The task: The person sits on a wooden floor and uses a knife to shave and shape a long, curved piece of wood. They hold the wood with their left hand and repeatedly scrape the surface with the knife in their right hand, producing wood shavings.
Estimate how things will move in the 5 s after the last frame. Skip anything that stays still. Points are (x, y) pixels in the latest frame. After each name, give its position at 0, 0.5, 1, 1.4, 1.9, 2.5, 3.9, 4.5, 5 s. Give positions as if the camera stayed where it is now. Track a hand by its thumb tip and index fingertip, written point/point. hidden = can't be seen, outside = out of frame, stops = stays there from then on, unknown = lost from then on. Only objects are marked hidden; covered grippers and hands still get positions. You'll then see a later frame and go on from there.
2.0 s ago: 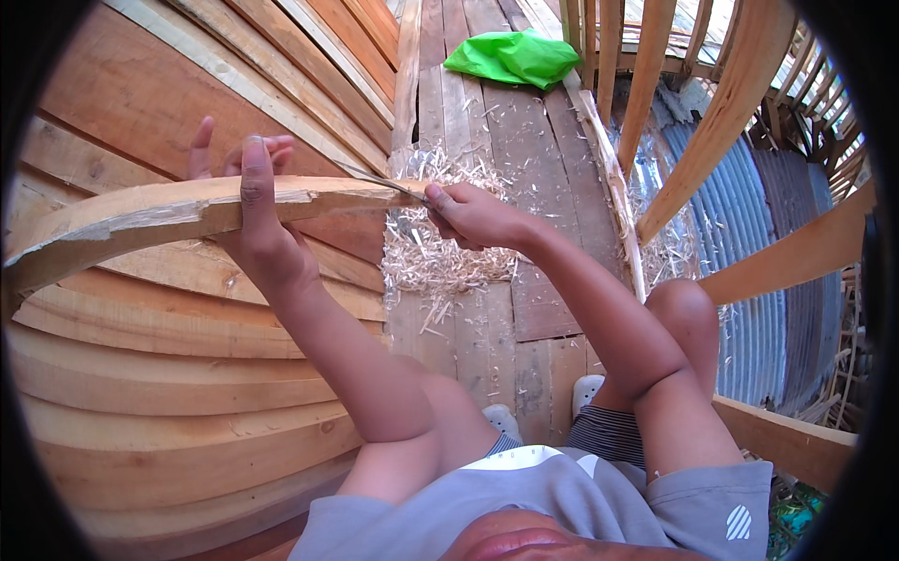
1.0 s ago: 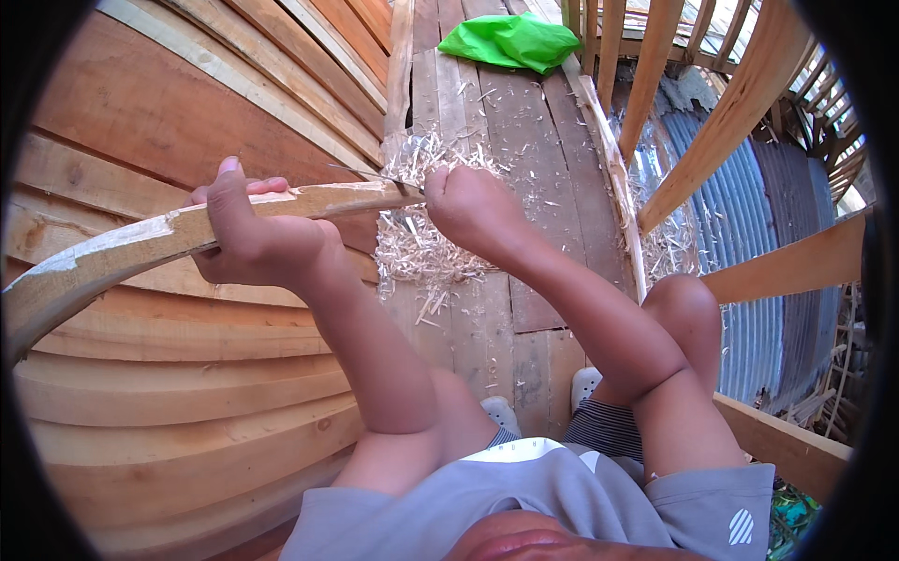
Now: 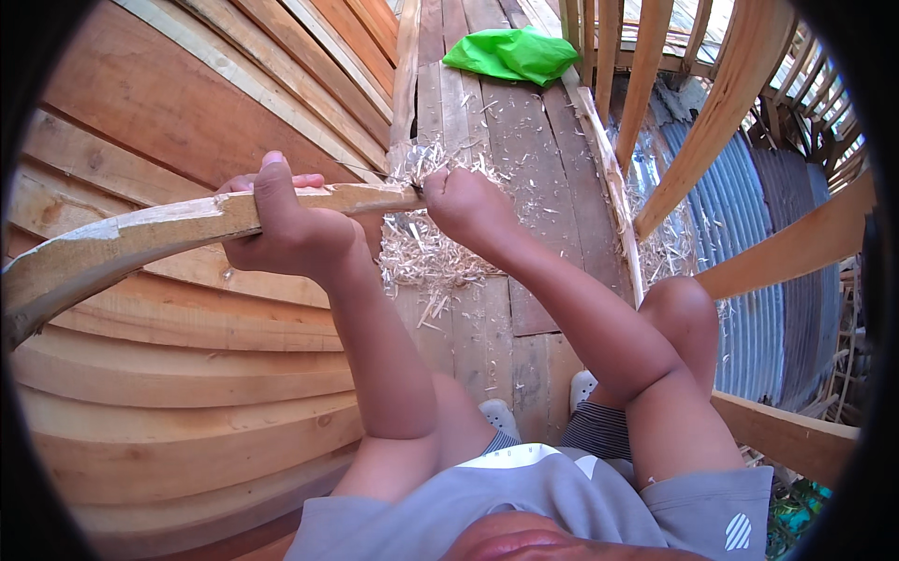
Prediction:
long curved piece of wood: (309, 199) (253, 208) (229, 224) (288, 204) (301, 197) (288, 199) (275, 214) (285, 207) (272, 216)
knife with dark handle: (417, 187) (417, 184) (474, 113) (415, 164) (401, 171) (401, 171) (469, 130) (413, 193) (454, 143)
left hand: (272, 154)/(273, 190) (280, 160)/(264, 176) (260, 183)/(248, 192) (256, 179)/(238, 189) (265, 170)/(247, 178) (247, 171)/(243, 183) (244, 192)/(235, 205) (248, 184)/(245, 204) (240, 197)/(232, 207)
right hand: (437, 169)/(447, 203) (436, 170)/(456, 199) (492, 116)/(510, 147) (429, 163)/(440, 187) (410, 169)/(440, 205) (421, 176)/(442, 203) (482, 137)/(490, 161) (427, 194)/(440, 210) (466, 156)/(474, 165)

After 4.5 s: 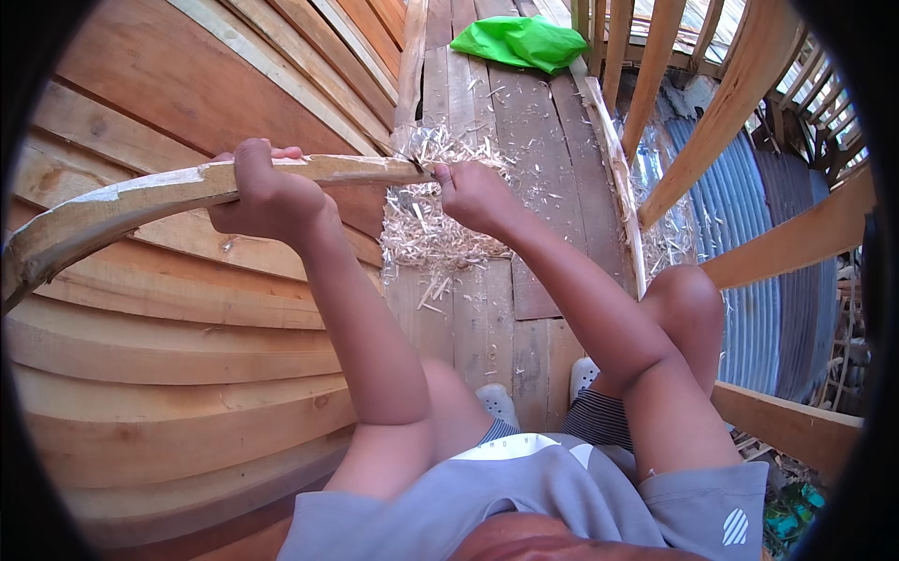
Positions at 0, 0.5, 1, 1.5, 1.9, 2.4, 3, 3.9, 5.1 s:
long curved piece of wood: (292, 170) (277, 179) (300, 166) (311, 163) (301, 165) (299, 166) (287, 177) (287, 172) (280, 187)
knife with dark handle: (421, 168) (465, 119) (442, 162) (425, 155) (507, 113) (443, 161) (404, 174) (433, 166) (420, 172)
left hand: (255, 144)/(250, 165) (244, 158)/(235, 169) (261, 138)/(261, 155) (275, 132)/(258, 144) (263, 139)/(242, 146) (260, 137)/(238, 146) (235, 157)/(234, 169) (242, 151)/(240, 162) (235, 167)/(220, 177)
right hand: (436, 169)/(447, 187) (477, 132)/(484, 143) (451, 151)/(459, 185) (425, 150)/(461, 183) (514, 84)/(504, 126) (454, 156)/(461, 182) (416, 183)/(437, 193) (452, 180)/(460, 183) (441, 165)/(449, 190)

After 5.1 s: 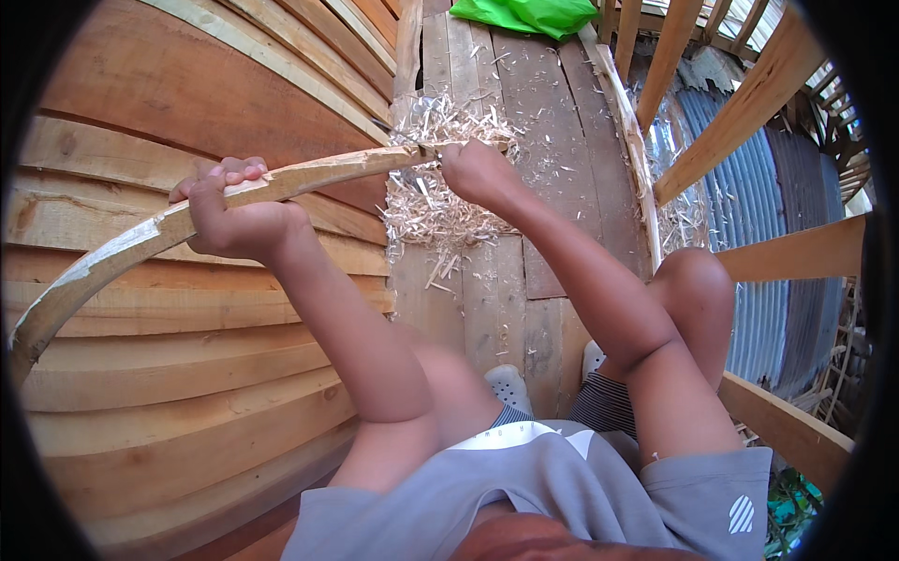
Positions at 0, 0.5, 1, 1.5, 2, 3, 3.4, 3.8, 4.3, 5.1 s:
long curved piece of wood: (270, 187) (267, 191) (259, 202) (263, 191) (267, 166) (263, 90) (271, 102) (290, 105) (300, 114) (309, 120)
knife with dark handle: (427, 150) (422, 145) (415, 117) (447, 109) (425, 135) (443, 87) (433, 121) (446, 123) (440, 104) (444, 124)
left hand: (215, 172)/(201, 184) (216, 177)/(208, 195) (206, 188)/(204, 202) (209, 184)/(206, 200) (208, 153)/(207, 165) (198, 69)/(200, 80) (208, 70)/(207, 82) (220, 75)/(224, 99) (223, 76)/(227, 98) (216, 84)/(219, 102)
right hand: (450, 143)/(459, 169) (455, 138)/(465, 168) (454, 128)/(456, 145) (466, 113)/(465, 138) (446, 128)/(457, 146) (460, 76)/(459, 98) (456, 114)/(457, 136) (466, 116)/(467, 137) (468, 108)/(463, 132) (467, 118)/(472, 142)

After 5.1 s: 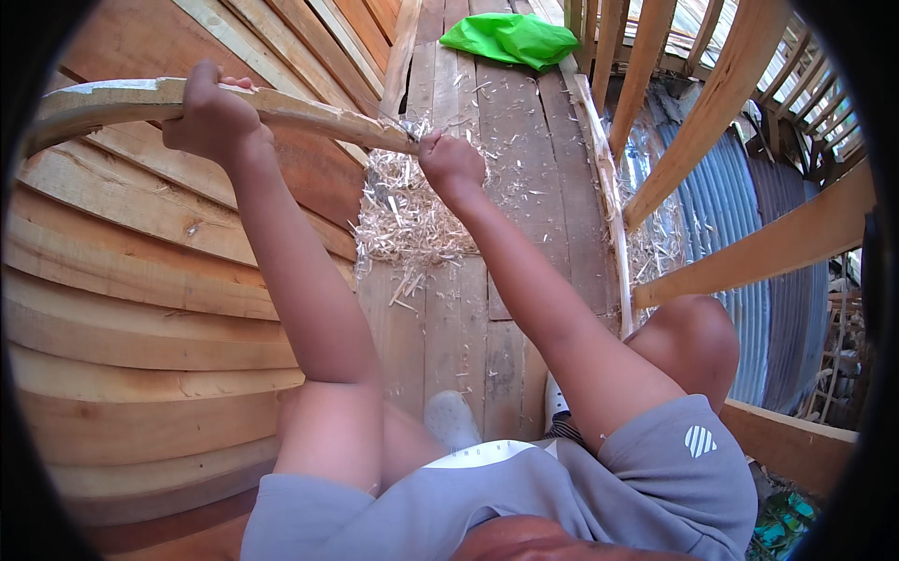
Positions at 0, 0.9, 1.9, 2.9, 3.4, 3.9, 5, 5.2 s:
long curved piece of wood: (281, 108) (260, 114) (275, 104) (290, 91) (287, 96) (294, 102) (309, 118) (300, 127)
knife with dark handle: (413, 137) (411, 122) (415, 154) (426, 116) (445, 120) (443, 144) (408, 140) (402, 143)
left hand: (212, 66)/(211, 82) (202, 81)/(201, 97) (207, 70)/(201, 82) (238, 44)/(235, 52) (230, 51)/(229, 58) (228, 56)/(204, 66) (265, 83)/(253, 90) (261, 99)/(249, 104)
right hand: (434, 132)/(440, 157) (413, 136)/(423, 170) (423, 171)/(425, 187) (428, 123)/(436, 143) (442, 132)/(437, 148) (447, 155)/(440, 173) (428, 139)/(429, 161) (430, 147)/(431, 168)

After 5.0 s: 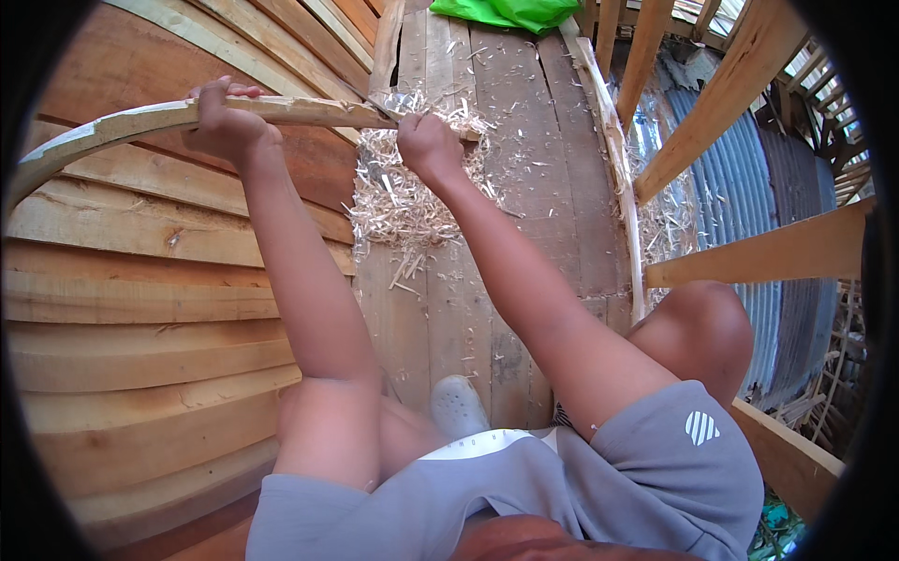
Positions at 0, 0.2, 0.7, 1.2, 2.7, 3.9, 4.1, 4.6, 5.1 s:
long curved piece of wood: (275, 109) (267, 121) (256, 121) (262, 122) (288, 101) (256, 140) (269, 119) (272, 120) (266, 116)
knife with dark handle: (393, 118) (388, 121) (396, 131) (378, 129) (417, 134) (362, 107) (391, 127) (456, 161) (386, 128)
left hand: (223, 81)/(211, 90) (221, 98)/(209, 106) (202, 86)/(193, 103) (198, 90)/(192, 103) (218, 62)/(202, 78) (191, 112)/(173, 120) (201, 85)/(180, 96) stops
right hand: (415, 115)/(419, 137) (417, 123)/(421, 145) (419, 132)/(423, 154) (395, 117)/(403, 145) (434, 142)/(431, 168) (376, 105)/(376, 138) (408, 126)/(414, 149) (460, 166)/(466, 181) (404, 125)/(416, 147)

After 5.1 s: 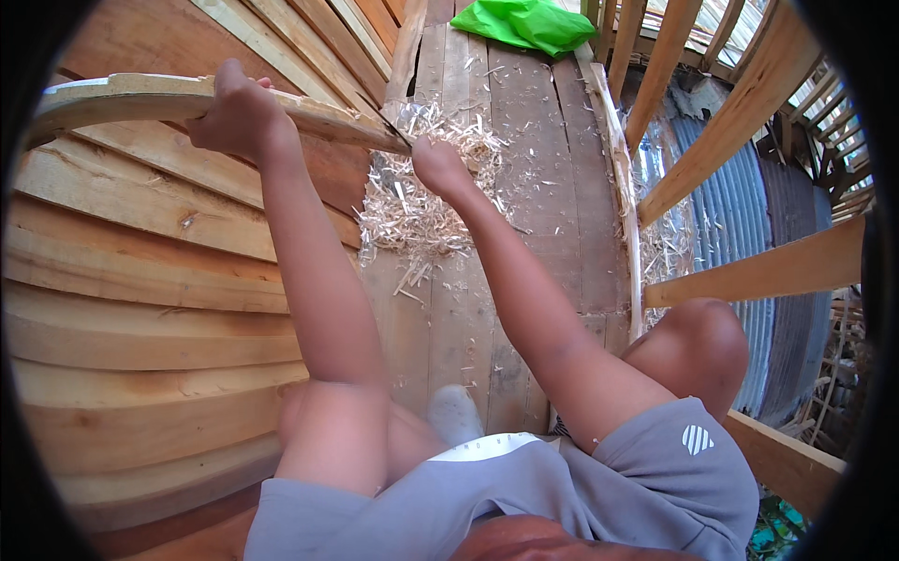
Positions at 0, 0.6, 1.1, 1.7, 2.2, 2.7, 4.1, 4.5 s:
long curved piece of wood: (298, 112) (287, 119) (285, 118) (294, 116) (283, 112) (279, 128) (344, 108) (340, 106)
knife with dark handle: (403, 139) (446, 161) (438, 155) (428, 137) (431, 150) (380, 140) (448, 145) (433, 132)
left hand: (235, 72)/(220, 81) (237, 79)/(220, 86) (231, 79)/(219, 87) (238, 80)/(227, 88) (248, 78)/(226, 77) (238, 95)/(220, 102) (265, 46)/(245, 59) (262, 54)/(251, 59)
right hand: (422, 137)/(430, 160) (451, 168)/(450, 195) (442, 157)/(442, 186) (434, 155)/(437, 169) (438, 153)/(439, 181) (400, 152)/(402, 174) (452, 148)/(437, 175) (438, 140)/(431, 165)

